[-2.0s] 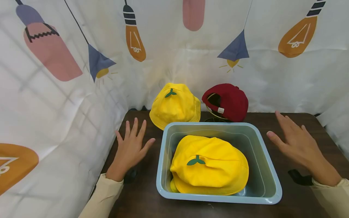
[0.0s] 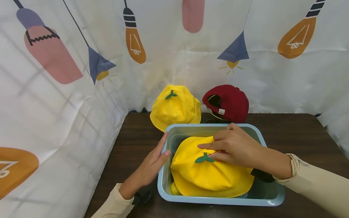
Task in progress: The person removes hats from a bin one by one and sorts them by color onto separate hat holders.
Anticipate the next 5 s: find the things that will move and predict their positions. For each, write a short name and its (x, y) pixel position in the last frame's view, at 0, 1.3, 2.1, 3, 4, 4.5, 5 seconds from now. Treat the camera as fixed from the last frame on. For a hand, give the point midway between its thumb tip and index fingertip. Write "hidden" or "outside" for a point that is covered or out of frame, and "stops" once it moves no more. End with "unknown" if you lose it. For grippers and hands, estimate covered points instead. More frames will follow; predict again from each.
yellow bucket hat with green sprout: (208, 168) (221, 122) (184, 91) (147, 85) (166, 104) (169, 107) (171, 108)
right hand: (200, 155) (233, 91) (181, 60) (147, 59) (160, 83) (162, 84) (172, 88)

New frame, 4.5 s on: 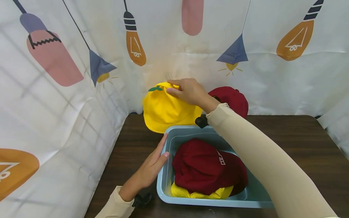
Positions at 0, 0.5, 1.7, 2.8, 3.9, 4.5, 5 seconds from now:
left hand: (161, 144) (162, 145) (146, 100) (153, 97) (149, 102) (160, 131) (164, 140)
right hand: (162, 86) (171, 90) (176, 100) (184, 112) (184, 107) (183, 142) (182, 159)

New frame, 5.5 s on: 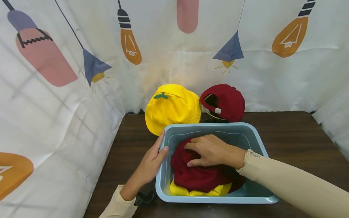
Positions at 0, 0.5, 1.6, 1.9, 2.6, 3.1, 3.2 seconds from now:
dark red baseball cap: (202, 170) (202, 168) (203, 155) (202, 147) (214, 123) (231, 90) (234, 86)
right hand: (181, 160) (184, 159) (204, 135) (208, 128) (221, 97) (243, 58) (250, 50)

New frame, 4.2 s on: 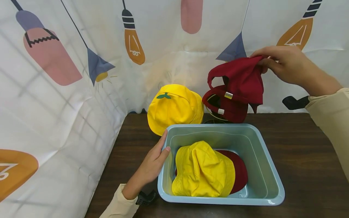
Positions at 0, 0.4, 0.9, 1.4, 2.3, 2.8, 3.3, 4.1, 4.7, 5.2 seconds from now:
dark red baseball cap: (240, 81) (231, 93) (228, 100) (228, 102) (228, 102) (232, 102) (232, 101) (233, 103) (226, 102) (226, 102)
right hand: (253, 57) (240, 73) (235, 82) (234, 85) (245, 91) (240, 94) (238, 97) (242, 98) (226, 101) (189, 155)

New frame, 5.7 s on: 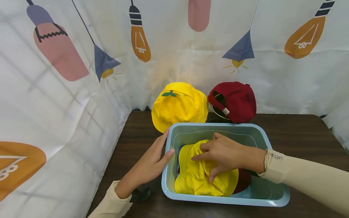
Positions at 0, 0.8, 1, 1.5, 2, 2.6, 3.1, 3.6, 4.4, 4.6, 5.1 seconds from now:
plain yellow hat: (206, 171) (206, 170) (206, 168) (216, 159) (207, 131) (179, 91) (171, 92) (169, 99) (172, 100) stops
right hand: (195, 175) (204, 169) (208, 165) (222, 147) (214, 113) (180, 68) (163, 72) (161, 84) (169, 89) (175, 89) (182, 92)

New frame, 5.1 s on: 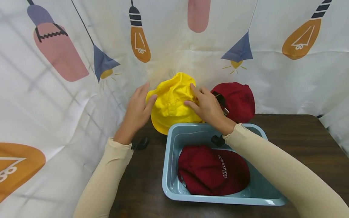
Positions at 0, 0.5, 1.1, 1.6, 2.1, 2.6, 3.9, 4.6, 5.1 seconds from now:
plain yellow hat: (174, 99) (177, 101) (179, 104) stops
dark red Colorado baseball cap: (213, 171) (213, 171) (213, 171) (213, 171) (213, 171) (213, 171) (216, 169) (218, 157) (234, 130)
left hand: (147, 89) (154, 89) (156, 101) (154, 97) (164, 121) (168, 139) stops
right hand: (182, 93) (186, 98) (189, 108) (189, 108) (184, 134) (182, 163) (202, 168) (227, 148) (251, 117)

